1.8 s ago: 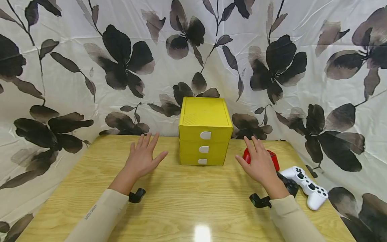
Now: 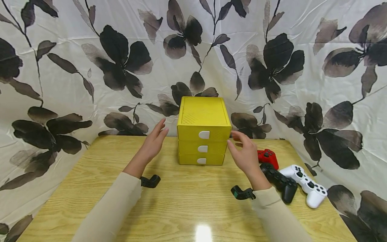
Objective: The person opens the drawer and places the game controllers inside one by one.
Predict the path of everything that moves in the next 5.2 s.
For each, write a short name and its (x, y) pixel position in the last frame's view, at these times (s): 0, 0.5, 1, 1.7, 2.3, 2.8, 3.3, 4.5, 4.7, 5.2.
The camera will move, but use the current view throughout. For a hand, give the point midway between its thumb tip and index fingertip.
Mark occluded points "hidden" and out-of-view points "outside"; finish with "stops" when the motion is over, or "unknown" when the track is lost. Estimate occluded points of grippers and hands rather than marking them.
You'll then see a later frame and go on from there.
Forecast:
left hand: (162, 122) (167, 118) (171, 115) (177, 112) stops
right hand: (223, 136) (218, 136) (214, 135) (210, 135) (205, 134) (204, 133) (203, 133) (203, 134) (203, 135) (203, 137)

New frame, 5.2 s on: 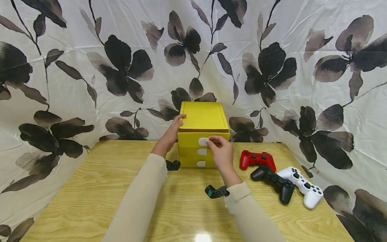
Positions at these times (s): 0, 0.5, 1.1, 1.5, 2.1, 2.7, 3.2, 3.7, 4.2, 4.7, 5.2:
yellow drawer with white pull tab: (204, 138) (203, 140) (204, 143) (204, 145) (204, 147) stops
right hand: (202, 139) (202, 143) (202, 147) (202, 150) (203, 154) (203, 157) (209, 161) (217, 166) (233, 166) (245, 167) (252, 168)

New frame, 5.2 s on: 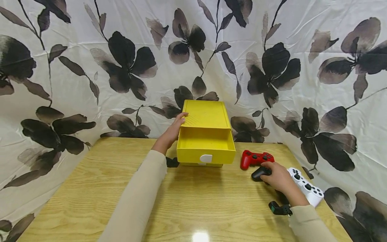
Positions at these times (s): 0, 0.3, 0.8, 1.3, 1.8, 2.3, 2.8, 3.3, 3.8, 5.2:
black game controller: (273, 180) (273, 180) (272, 180) (272, 179) (270, 179) (267, 177) (265, 171) (264, 166) (265, 160) (254, 135)
right hand: (254, 169) (257, 171) (261, 175) (264, 177) (265, 177) (263, 175) (259, 169) (258, 163) (259, 155) (248, 132)

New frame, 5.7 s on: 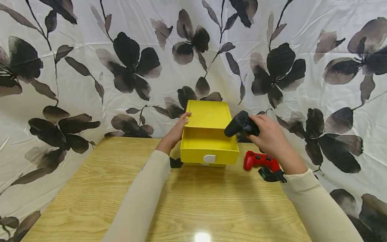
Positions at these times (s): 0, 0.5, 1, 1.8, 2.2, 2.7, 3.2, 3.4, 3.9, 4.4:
black game controller: (250, 128) (240, 124) (230, 120) (218, 120) (213, 125) (211, 130) (210, 134) (210, 137) (209, 139) (208, 140)
right hand: (242, 126) (231, 123) (222, 118) (210, 119) (205, 124) (203, 130) (201, 136) (201, 137) (201, 140) (200, 141)

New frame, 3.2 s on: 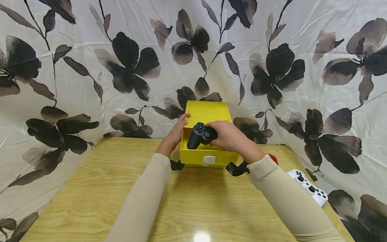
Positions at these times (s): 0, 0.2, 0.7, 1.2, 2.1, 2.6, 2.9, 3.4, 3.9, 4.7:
black game controller: (209, 134) (210, 137) (210, 139) (208, 141) (208, 142) (215, 143) stops
right hand: (201, 137) (201, 138) (200, 140) (199, 142) (200, 144) (201, 141) (203, 138) (208, 138) (212, 145) (216, 153)

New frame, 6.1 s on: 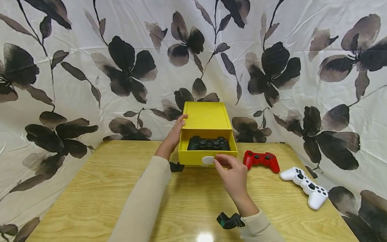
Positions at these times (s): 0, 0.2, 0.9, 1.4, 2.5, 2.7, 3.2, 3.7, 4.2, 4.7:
yellow drawer with white pull tab: (208, 151) (207, 151) (208, 150) (208, 148) (207, 143) (207, 141) (206, 139) stops
right hand: (208, 158) (207, 158) (207, 158) (206, 154) (205, 145) (205, 143) (205, 140) (205, 138) stops

